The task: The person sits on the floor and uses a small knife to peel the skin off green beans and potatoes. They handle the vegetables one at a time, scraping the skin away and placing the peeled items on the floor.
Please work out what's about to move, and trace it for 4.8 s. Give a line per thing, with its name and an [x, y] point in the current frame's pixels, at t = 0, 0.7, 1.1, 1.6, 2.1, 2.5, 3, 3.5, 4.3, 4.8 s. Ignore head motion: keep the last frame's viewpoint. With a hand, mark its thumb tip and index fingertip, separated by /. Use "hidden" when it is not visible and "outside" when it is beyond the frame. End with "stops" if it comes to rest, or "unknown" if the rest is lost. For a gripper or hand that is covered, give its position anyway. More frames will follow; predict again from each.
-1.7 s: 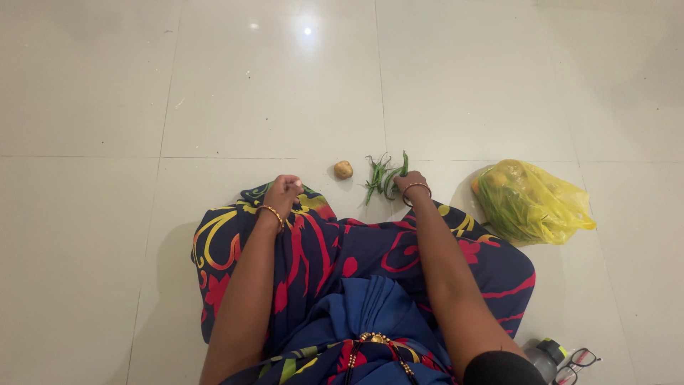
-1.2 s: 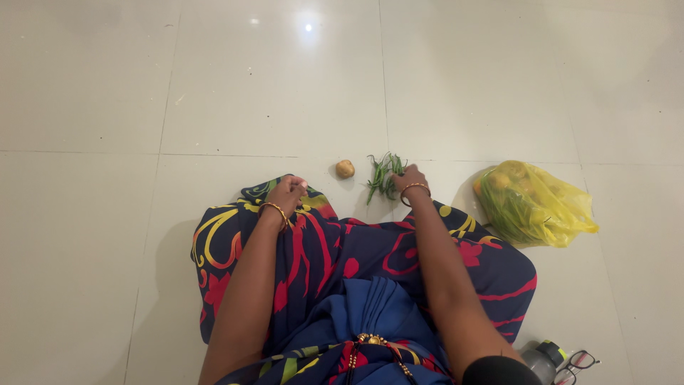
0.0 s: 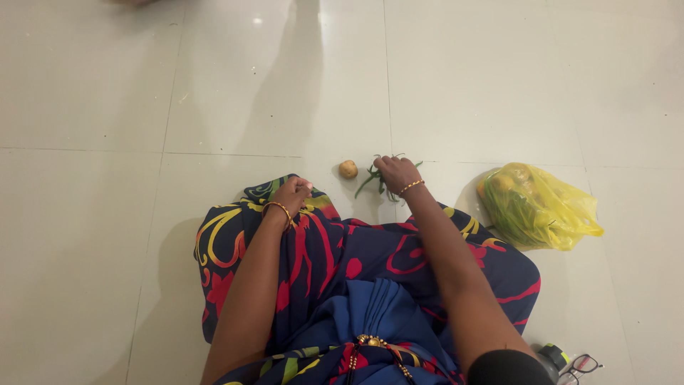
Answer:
bunch of green beans: [389, 176] [413, 153] [351, 182] [347, 186] [346, 180] [337, 179] [333, 177] [342, 174] [351, 176] [348, 177]
small black cloth: hidden [418, 172] [368, 190] [374, 198] [361, 188] [374, 196] [375, 195] [357, 180] [361, 181] [354, 188]
left hand: [310, 186]/[308, 188] [312, 188]/[307, 188] [345, 184]/[340, 172] [327, 176]/[333, 179] [347, 194]/[350, 185] [341, 188]/[344, 183] [338, 183]/[341, 181] [342, 191]/[347, 189] [344, 197]/[347, 190] [340, 192]/[344, 189]
right hand: [386, 176]/[380, 167] [414, 154]/[413, 151] [356, 187]/[355, 185] [365, 180]/[361, 184] [346, 183]/[348, 182] [370, 174]/[363, 171] [367, 177]/[366, 176] [342, 179]/[346, 177] [346, 181]/[358, 166] [340, 188]/[351, 170]

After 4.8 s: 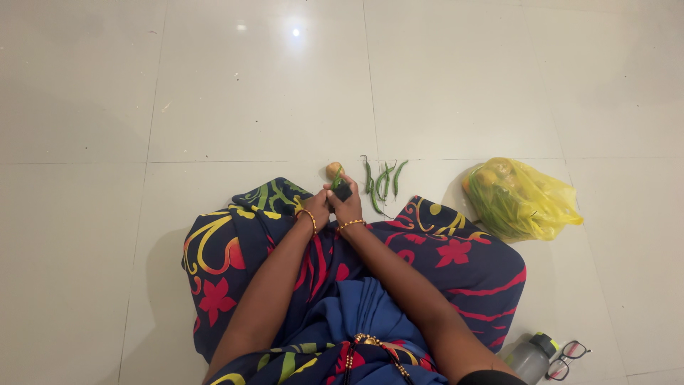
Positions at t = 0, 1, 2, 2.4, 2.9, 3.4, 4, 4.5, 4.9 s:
bunch of green beans: [337, 181] [328, 182] [327, 180] [323, 179] [314, 176] [307, 175] [336, 176] [333, 173] [329, 173]
small black cloth: [343, 191] [396, 169] [406, 156] [421, 150] [345, 194] [344, 195] [345, 186] [341, 185] [342, 190]
left hand: [330, 196]/[333, 193] [328, 196]/[332, 197] [330, 192]/[331, 196] [330, 190]/[327, 197] [317, 181]/[322, 184] [313, 185]/[317, 183] [333, 193]/[330, 188] [329, 186]/[331, 195] [324, 190]/[327, 192]
right hand: [329, 192]/[340, 175] [401, 174]/[393, 163] [411, 155]/[416, 154] [406, 148]/[410, 150] [328, 196]/[328, 194] [334, 188]/[335, 197] [330, 182]/[330, 180] [323, 185]/[327, 175] [324, 189]/[327, 184]

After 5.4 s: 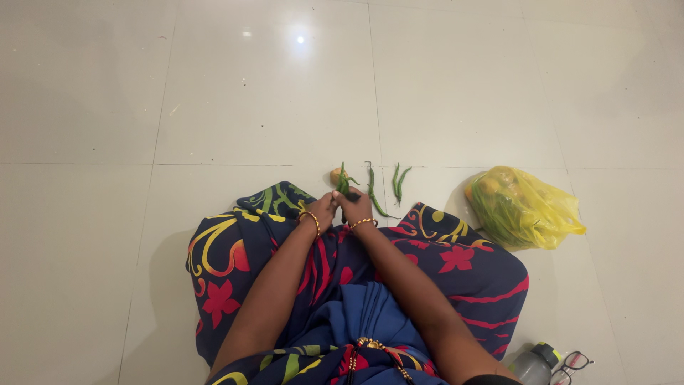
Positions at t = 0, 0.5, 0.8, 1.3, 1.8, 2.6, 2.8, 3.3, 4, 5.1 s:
bunch of green beans: [343, 182] [403, 171] [405, 175] [401, 177] [400, 186] stops
few long green beans: [372, 189] [372, 189] [372, 189] [372, 189] [370, 185] [372, 179] [371, 179] [352, 172] [348, 171] [329, 162]
small black cloth: [352, 196] [411, 169] [415, 172] [406, 174] [379, 199] [379, 183] [373, 186] [361, 186] stops
left hand: [339, 200]/[334, 200] [339, 198]/[328, 190] [339, 197]/[330, 191] [339, 197]/[331, 191] [340, 197]/[331, 192] [339, 199]/[332, 194] [338, 200]/[332, 196] [342, 204]/[342, 193] [332, 188]/[332, 176] [314, 179]/[308, 176]
right hand: [335, 193]/[339, 200] [398, 177]/[410, 179] [407, 182]/[416, 183] [392, 178]/[414, 171] [373, 208]/[379, 199] [368, 184]/[379, 185] [365, 191]/[378, 191] [345, 184]/[351, 188] [346, 173]/[350, 174] [342, 172]/[340, 169]

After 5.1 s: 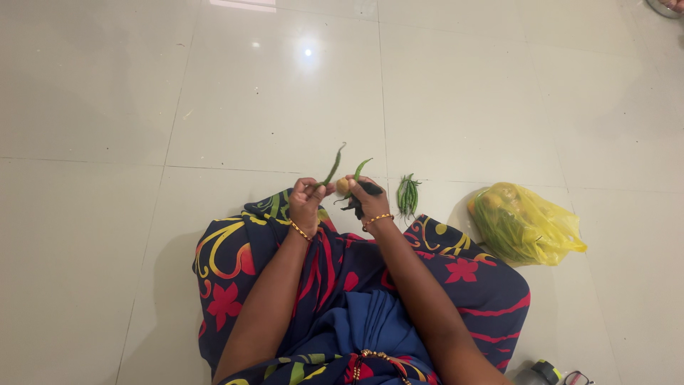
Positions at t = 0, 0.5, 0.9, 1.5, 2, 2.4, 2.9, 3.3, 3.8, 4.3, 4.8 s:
few long green beans: [342, 171] [350, 178] [334, 189] [328, 191] [319, 192] [336, 186] [344, 205] [345, 202] [345, 199] [350, 205] [351, 205]
small black cloth: [366, 194] [359, 195] [343, 209] [344, 209] [353, 208] [368, 203] [367, 205] [356, 211] [365, 204] stops
left hand: [323, 187]/[317, 184] [337, 195]/[340, 185] [337, 198]/[342, 190] [328, 192]/[334, 196] [316, 185]/[318, 183] [320, 186]/[325, 183] [337, 193]/[337, 185] [343, 203]/[347, 205] [343, 203]/[345, 209] [349, 206]/[347, 220] [344, 209]/[343, 220]
right hand: [351, 182]/[348, 178] [342, 191]/[343, 187] [342, 209]/[335, 195] [330, 208]/[339, 199] [336, 208]/[338, 199] [354, 195]/[356, 190] [367, 198]/[362, 192] [348, 203]/[347, 199] [370, 192]/[366, 191] [349, 205]/[352, 194] [354, 203]/[357, 194]

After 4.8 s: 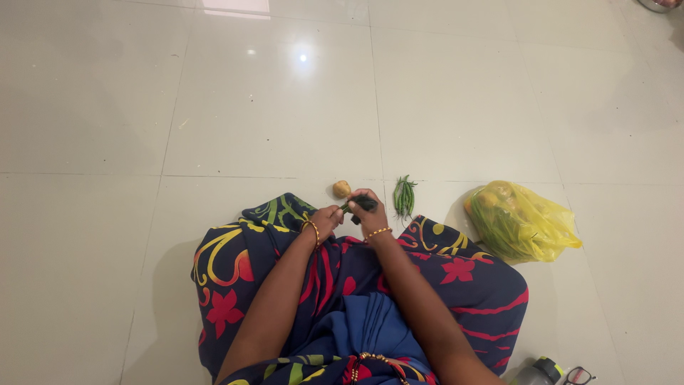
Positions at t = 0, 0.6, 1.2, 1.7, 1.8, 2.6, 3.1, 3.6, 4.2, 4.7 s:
few long green beans: [347, 206] [354, 211] [348, 209] [351, 216] [352, 216] [394, 191] [385, 190] stops
small black cloth: [363, 204] [381, 209] [378, 214] [361, 222] [361, 223] [389, 220] [387, 217] [436, 198] [538, 223] [542, 232]
left hand: [341, 211]/[340, 222] [344, 215]/[340, 227] [339, 212]/[335, 224] [343, 217]/[338, 228] [343, 217]/[337, 229] [343, 215]/[334, 207] [345, 217]/[338, 212] stops
right hand: [350, 204]/[353, 196] [376, 206]/[380, 198] [370, 207]/[376, 190] [360, 220]/[357, 211] [362, 221]/[360, 215] [390, 207]/[388, 212] [389, 200]/[398, 209] [439, 201]/[438, 198] [530, 224]/[575, 238] [530, 233]/[534, 237]

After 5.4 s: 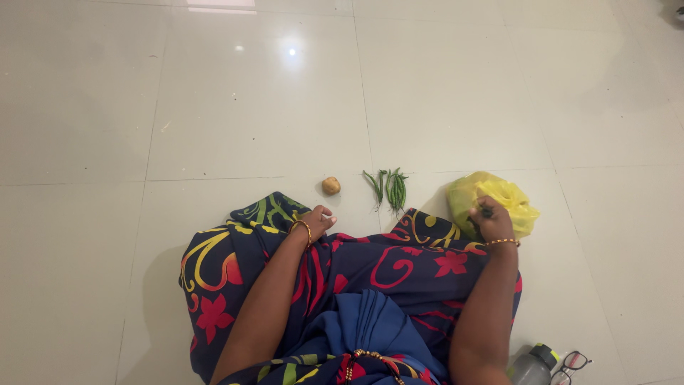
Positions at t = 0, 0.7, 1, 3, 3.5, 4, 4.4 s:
small black cloth: [486, 212] hidden hidden [407, 215] [362, 212] [335, 210] [344, 202]
large potato: hidden hidden hidden [404, 195] [331, 203] [332, 218] [336, 219]
left hand: [336, 219]/[329, 215] [335, 220]/[329, 216] [336, 221]/[329, 217] [316, 194]/[325, 185] [330, 204]/[327, 186] [340, 222]/[339, 198] [344, 217]/[341, 201]
right hand: [470, 210]/[473, 208] [493, 217]/[499, 215] [473, 214]/[479, 204] [393, 204]/[410, 191] [368, 207]/[370, 197] [331, 225]/[337, 210] [349, 210]/[347, 196]

